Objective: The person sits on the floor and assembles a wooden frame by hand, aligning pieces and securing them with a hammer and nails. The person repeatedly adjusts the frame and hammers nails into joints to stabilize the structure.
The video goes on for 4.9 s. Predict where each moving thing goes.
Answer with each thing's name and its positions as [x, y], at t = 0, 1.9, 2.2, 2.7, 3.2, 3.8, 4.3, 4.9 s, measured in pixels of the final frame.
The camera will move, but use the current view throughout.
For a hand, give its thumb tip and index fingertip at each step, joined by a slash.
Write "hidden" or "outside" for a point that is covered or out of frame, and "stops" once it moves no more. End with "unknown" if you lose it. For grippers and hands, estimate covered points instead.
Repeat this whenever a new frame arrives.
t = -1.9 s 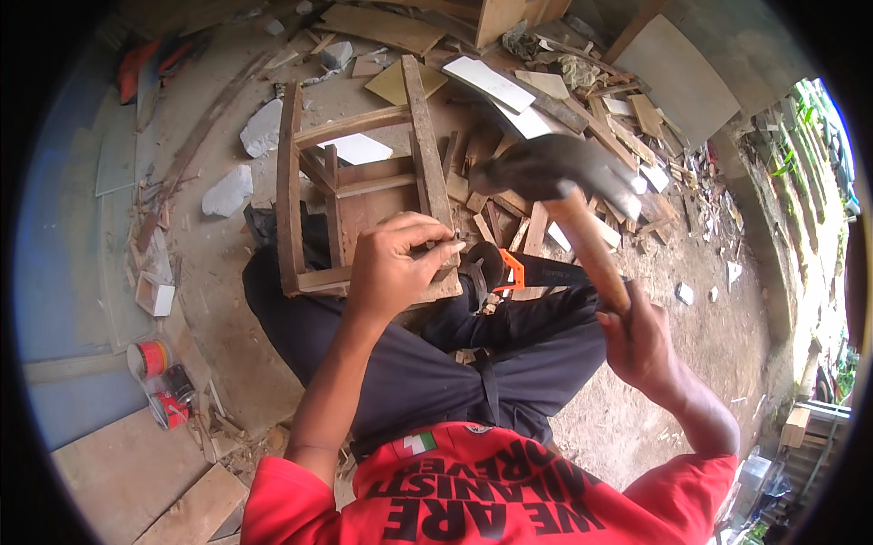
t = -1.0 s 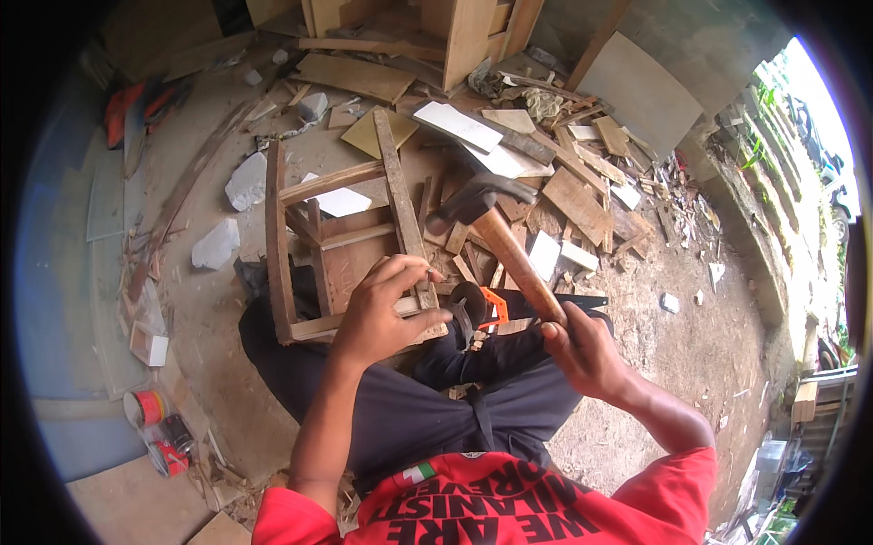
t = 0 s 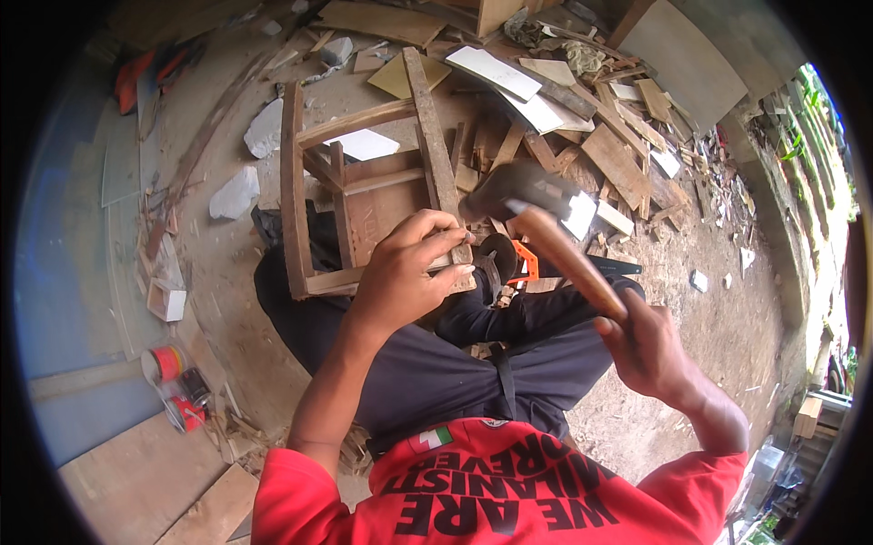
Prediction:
claw hammer with wooden handle: [557, 245] [557, 250] [625, 217] [563, 226] [592, 196] [515, 243] [498, 223] [493, 214]
wooden stool frame: [368, 180] [370, 195] [370, 188] [366, 191] [373, 199] [426, 190] [420, 184] [419, 180]
left hand: [462, 269]/[464, 240] [469, 273]/[442, 202] [468, 269]/[440, 198] [471, 262]/[442, 192] [483, 266]/[437, 175] [395, 169]/[419, 204] [437, 210]/[423, 214] [445, 216]/[431, 182]
right hand: [598, 325]/[619, 322] [596, 342]/[615, 337] [603, 329]/[616, 320] [604, 322]/[605, 313] [579, 286]/[578, 299] [491, 279]/[502, 290] [470, 267]/[471, 257] [435, 295]/[462, 246]

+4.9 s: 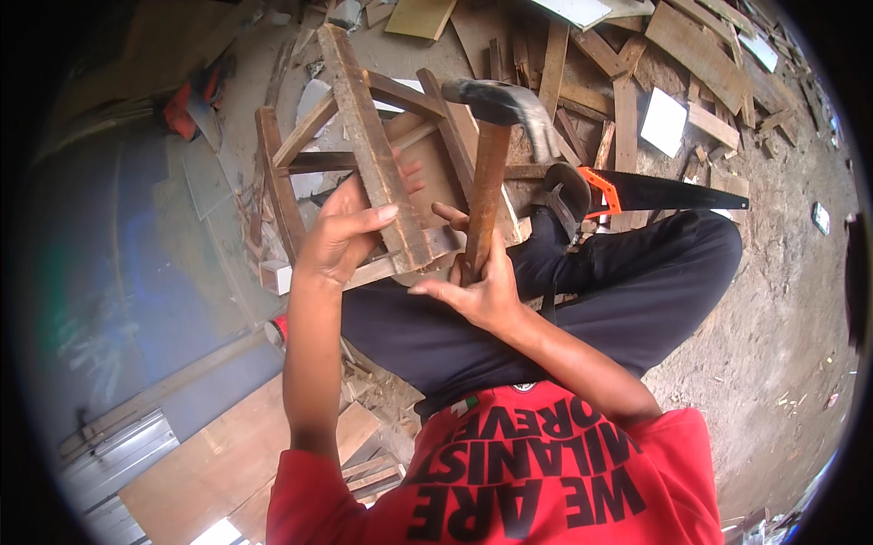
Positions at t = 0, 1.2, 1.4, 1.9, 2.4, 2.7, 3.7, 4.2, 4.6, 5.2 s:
claw hammer with wooden handle: [488, 170] [483, 310] [471, 317] [545, 425] [516, 337] [523, 328] outside [499, 342] outside outside
wooden stool frame: [371, 170] [365, 159] [376, 155] [377, 153] [385, 153] [390, 154] [395, 145] [395, 149] [393, 144] [400, 143]
left hand: [392, 211]/[402, 156] [434, 102]/[443, 118] [443, 99]/[452, 115] [443, 90]/[452, 115] [451, 93]/[457, 110] [451, 87]/[463, 110] [458, 88]/[463, 103] [457, 89]/[467, 106] [458, 89]/[462, 107] [461, 84]/[469, 103]
right hand: [421, 286]/[456, 220] [470, 440]/[504, 433] [466, 437]/[498, 444] [437, 472]/[491, 450] [483, 489]/[500, 457] [487, 466]/[505, 449] [470, 508]/[503, 464] [468, 484]/[498, 466] outside/[499, 485] [464, 517]/[511, 473]

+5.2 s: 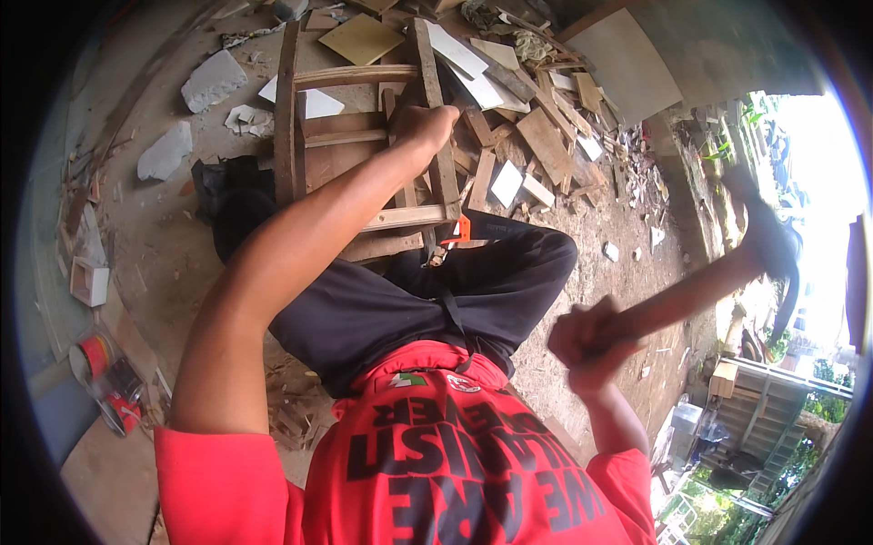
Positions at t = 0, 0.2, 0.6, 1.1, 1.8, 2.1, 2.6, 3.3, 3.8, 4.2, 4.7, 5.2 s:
claw hammer with wooden handle: [696, 290] [665, 233] [707, 275] [560, 239] [718, 287] [644, 236] [554, 233] [672, 220] [552, 232] [571, 226] [496, 246] [672, 239]
right hand: [601, 321]/[564, 335] [609, 326]/[570, 343] [616, 319]/[570, 331] [566, 300]/[546, 337] [600, 318]/[561, 333] [574, 342]/[542, 351] [569, 300]/[545, 337] [608, 291]/[573, 320] [578, 286]/[553, 317] [579, 300]/[547, 331] [550, 319]/[524, 330] [600, 311]/[557, 322]

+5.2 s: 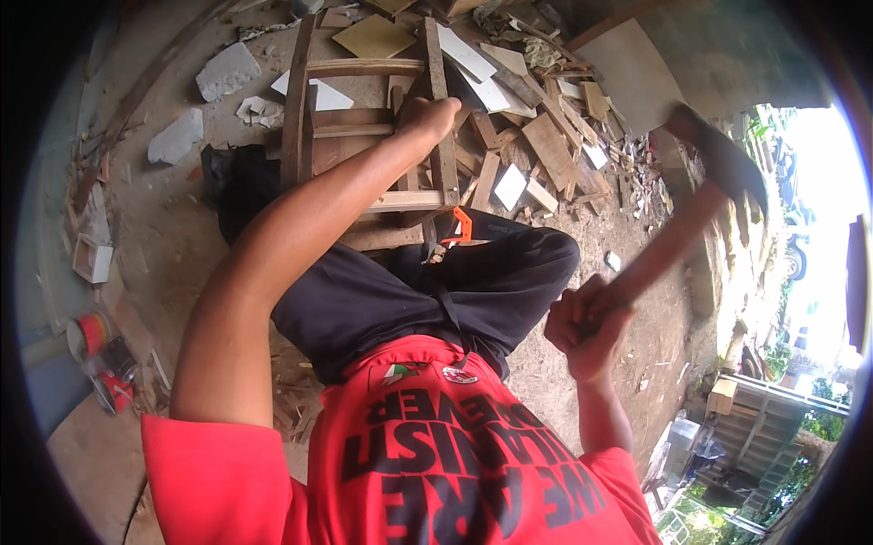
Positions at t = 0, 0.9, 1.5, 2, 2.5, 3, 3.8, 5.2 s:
claw hammer with wooden handle: [671, 238] [565, 221] [502, 217] [492, 206] hidden hidden [499, 225] [499, 225]
wooden stool frame: [370, 129] [357, 125] [345, 129] [348, 91] [371, 99] [332, 117] [348, 132] [349, 137]
left hand: [454, 106]/[443, 123] [446, 109]/[442, 123] [434, 101]/[425, 107] [341, 11]/[335, 32] [298, 115]/[328, 129] [296, 183]/[303, 189] [448, 204]/[443, 190] [451, 197]/[446, 173]
right hand: [594, 302]/[551, 314] [552, 289]/[527, 323] [513, 264]/[503, 280] [492, 220]/[496, 225] [532, 103]/[501, 102] [416, 150]/[421, 121] [458, 183]/[449, 160] [455, 187]/[448, 167]

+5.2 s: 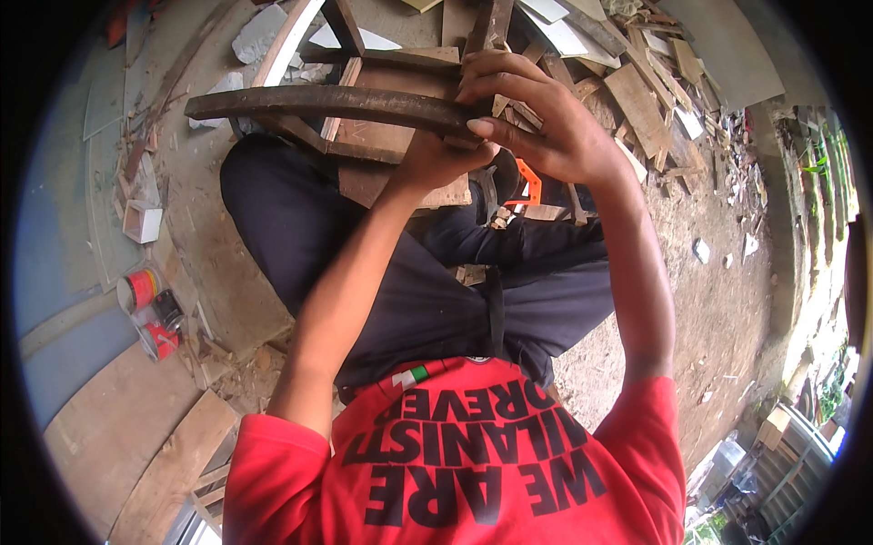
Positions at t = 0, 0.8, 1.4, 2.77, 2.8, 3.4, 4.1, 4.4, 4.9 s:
wooden stool frame: [368, 79] [361, 79] [366, 69] [378, 57] [379, 54] [367, 79] stops
left hand: [493, 145]/[486, 114] [496, 145]/[488, 118] [447, 161]/[429, 165] [435, 90]/[442, 83] [432, 89]/[439, 82] [291, 186]/[290, 189] [319, 190]/[318, 187] [339, 173]/[340, 172] [341, 179]/[340, 174]
right hand: [479, 128]/[468, 101] [480, 129]/[468, 99] [477, 134]/[477, 90] [503, 161]/[496, 156] [502, 162]/[495, 158] [363, 225]/[375, 226] [349, 190]/[353, 185] [362, 192]/[368, 189] [362, 192]/[369, 191]

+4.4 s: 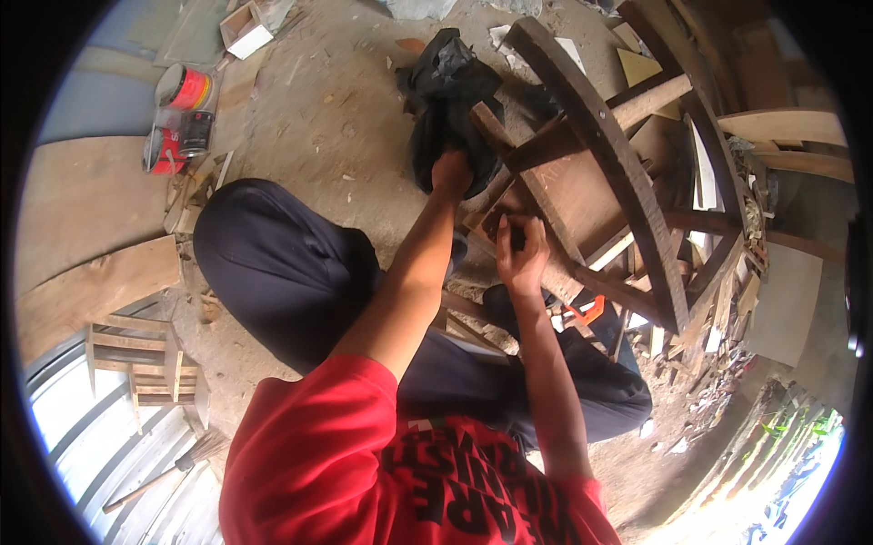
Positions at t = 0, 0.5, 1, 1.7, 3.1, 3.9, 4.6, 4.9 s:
wooden stool frame: [614, 170] [614, 170] [614, 170] [614, 170] [624, 155] [626, 162] [625, 152] [630, 152]
metal nail: hidden hidden hidden [697, 107] hidden [685, 304] [671, 300] [667, 297]
left hand: [464, 162]/[464, 162] [458, 166]/[460, 161] [425, 140]/[427, 143] [680, 137]/[695, 143] [642, 301]/[673, 287] [676, 300]/[691, 287] [666, 299]/[673, 294] [668, 301]/[675, 291]
right hand: [505, 222]/[511, 224] [505, 222]/[511, 227] [505, 218]/[510, 221] [631, 357]/[643, 342] [696, 321]/[700, 308] [691, 325]/[696, 315] [676, 319]/[708, 308] [566, 285]/[603, 269]

